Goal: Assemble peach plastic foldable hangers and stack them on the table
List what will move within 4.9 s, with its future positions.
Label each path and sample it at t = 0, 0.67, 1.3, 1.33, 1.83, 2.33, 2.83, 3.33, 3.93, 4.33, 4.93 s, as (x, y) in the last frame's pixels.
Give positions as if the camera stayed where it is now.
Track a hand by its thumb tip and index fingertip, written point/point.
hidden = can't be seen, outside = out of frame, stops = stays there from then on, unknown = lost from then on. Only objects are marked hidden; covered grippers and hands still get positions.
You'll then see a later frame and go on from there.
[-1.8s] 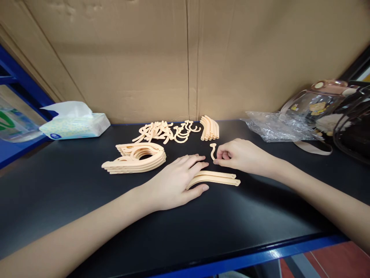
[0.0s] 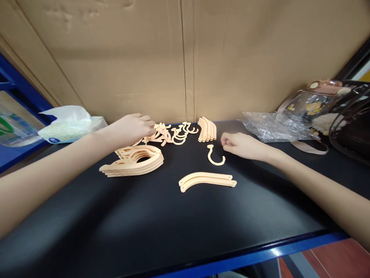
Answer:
short peach hanger extension: hidden (138, 138) (189, 153) (189, 154) (189, 156) (186, 156) stops
short peach hanger extension: hidden hidden hidden hidden hidden hidden (149, 136) (192, 148) (190, 146) (188, 156) (186, 156)
left hand: (144, 130)/(147, 138) (140, 132)/(143, 140) (190, 151)/(186, 157) (190, 152)/(187, 158) (185, 149)/(185, 152) (155, 143)/(156, 139) (157, 136)/(159, 134) (195, 149)/(195, 135) (183, 145)/(183, 141) (182, 164)/(181, 163) (174, 162)/(176, 164)
right hand: (226, 146)/(227, 147) (227, 147)/(227, 148) (227, 147)/(227, 148) (227, 147)/(227, 148) (228, 148)/(227, 148) (228, 147)/(227, 149) (228, 147)/(228, 149) (204, 157)/(205, 163) (204, 153)/(204, 157) (199, 153)/(200, 153) (198, 156)/(198, 157)

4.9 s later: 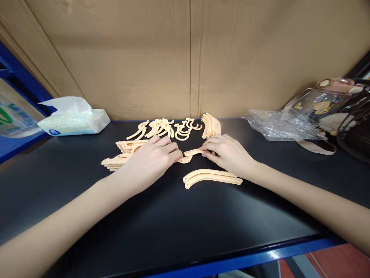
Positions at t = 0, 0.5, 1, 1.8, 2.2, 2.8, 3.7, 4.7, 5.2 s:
peach plastic hanger hook: hidden hidden hidden hidden hidden hidden (221, 157) (213, 135) (214, 138)
long peach hanger arm: (213, 178) (213, 178) (213, 178) (213, 178) (213, 178) (213, 178) (213, 178) (209, 176) (176, 168)
left hand: (178, 158)/(179, 160) (177, 156)/(181, 157) (176, 157)/(181, 158) (179, 158)/(182, 153) (180, 159)/(181, 154) (180, 159)/(181, 153) (200, 187)/(191, 180) (193, 149)/(194, 154) (203, 160)/(200, 167)
right hand: (203, 152)/(201, 153) (203, 152)/(202, 153) (205, 154)/(200, 154) (205, 153)/(199, 149) (206, 154)/(199, 149) (208, 150)/(203, 146) (221, 145)/(221, 149) (212, 149)/(212, 153) (215, 152)/(213, 154)

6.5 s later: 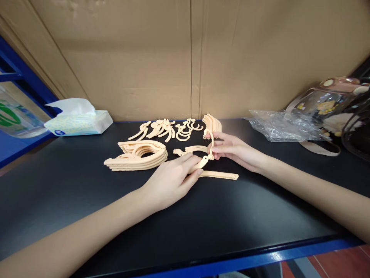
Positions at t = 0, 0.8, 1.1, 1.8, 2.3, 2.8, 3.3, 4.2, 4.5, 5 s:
left hand: (200, 170)/(197, 175) (201, 171)/(203, 169) (201, 171)/(202, 168) (201, 170)/(201, 167) (203, 171)/(205, 165) (203, 172)/(206, 164) (201, 171)/(203, 163) (203, 172)/(207, 162) (202, 171)/(206, 162) (201, 170)/(203, 162)

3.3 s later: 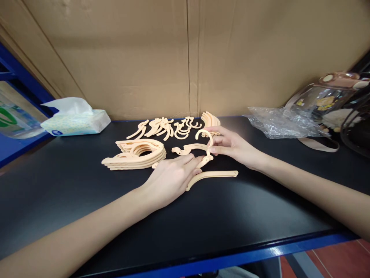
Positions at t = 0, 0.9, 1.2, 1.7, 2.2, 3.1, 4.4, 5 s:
peach plastic hanger hook: (208, 136) (207, 138) (208, 137) (209, 135) (209, 135) (209, 137) (191, 136) (194, 142)
long peach hanger arm: (184, 164) (183, 165) (184, 165) (183, 165) (183, 167) (182, 167) (170, 183) (170, 187)
long peach hanger arm: (211, 174) (211, 174) (211, 174) (211, 174) (211, 174) (211, 174) (212, 161) (215, 160)
left hand: (199, 169)/(201, 161) (201, 170)/(205, 160) (200, 169)/(204, 160) (199, 168)/(201, 160) (199, 169)/(200, 164) (199, 169)/(199, 166) (194, 156)/(195, 163) (196, 160)/(204, 163)
right hand: (210, 151)/(203, 131) (209, 151)/(201, 133) (209, 150)/(203, 133) (209, 150)/(205, 131) (207, 150)/(205, 133) (208, 151)/(205, 135) (208, 162)/(207, 168) (205, 167)/(212, 165)

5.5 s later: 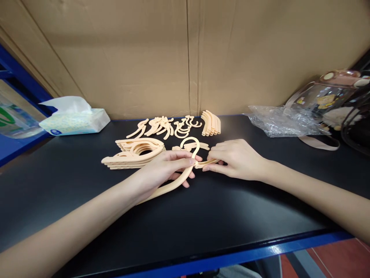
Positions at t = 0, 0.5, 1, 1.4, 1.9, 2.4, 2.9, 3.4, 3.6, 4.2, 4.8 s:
peach plastic hanger hook: (195, 141) (195, 140) (197, 142) (202, 145) (208, 151) (211, 158) (205, 161) (207, 141) (212, 141) (219, 146) (222, 142)
long peach hanger arm: (169, 188) (169, 185) (172, 184) (174, 183) (168, 181) (170, 179) (168, 179) (196, 177) (203, 171) (220, 162) (229, 160)
long peach hanger arm: (216, 160) (217, 163) (218, 166) (219, 167) (221, 165) (218, 152) (211, 148) (215, 143) (216, 136) (219, 140) (223, 140)
left hand: (198, 160)/(203, 161) (198, 161)/(203, 163) (198, 163)/(201, 173) (199, 165)/(197, 183) (205, 179)/(193, 187) (207, 181)/(193, 187) (203, 177)/(195, 181) (203, 180)/(204, 175) (202, 174)/(198, 171) (193, 164)/(203, 159) (180, 154)/(186, 149)
right hand: (204, 169)/(214, 166) (204, 170)/(215, 170) (202, 170)/(220, 173) (202, 171)/(223, 174) (203, 178)/(229, 169) (207, 150)/(214, 146) (207, 158)/(209, 160) (221, 146)/(215, 145) (225, 142)/(217, 136) (230, 141)/(220, 140) (215, 162)/(218, 162)

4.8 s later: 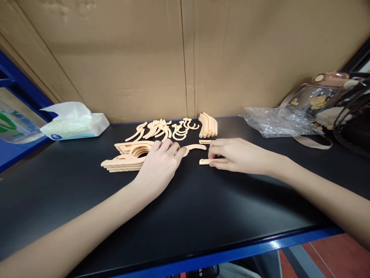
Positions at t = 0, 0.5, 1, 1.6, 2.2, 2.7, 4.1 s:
peach plastic hanger hook: (218, 143) (220, 138) (222, 136) (220, 134) (217, 137) (213, 140) (209, 144)
long peach hanger arm: (224, 161) (224, 158) (225, 151) (224, 149) (222, 153) (220, 158) (216, 162)
long peach hanger arm: (219, 142) (225, 134) (229, 130) (226, 126) (224, 130) (217, 132) (213, 132)
short peach hanger extension: (190, 147) (190, 145) (195, 153) (187, 174) (179, 155) (186, 164) (186, 170)
left hand: (177, 156)/(183, 151) (178, 155)/(186, 145) (179, 152)/(187, 147) (183, 160)/(201, 153) (185, 159)/(185, 150) (193, 161)/(185, 177) (194, 172)/(183, 181)
right hand: (211, 163)/(215, 163) (214, 159)/(217, 161) (216, 153)/(215, 152) (209, 154)/(212, 149) (208, 156)/(211, 158) (204, 164)/(204, 163) (201, 171)/(204, 168)

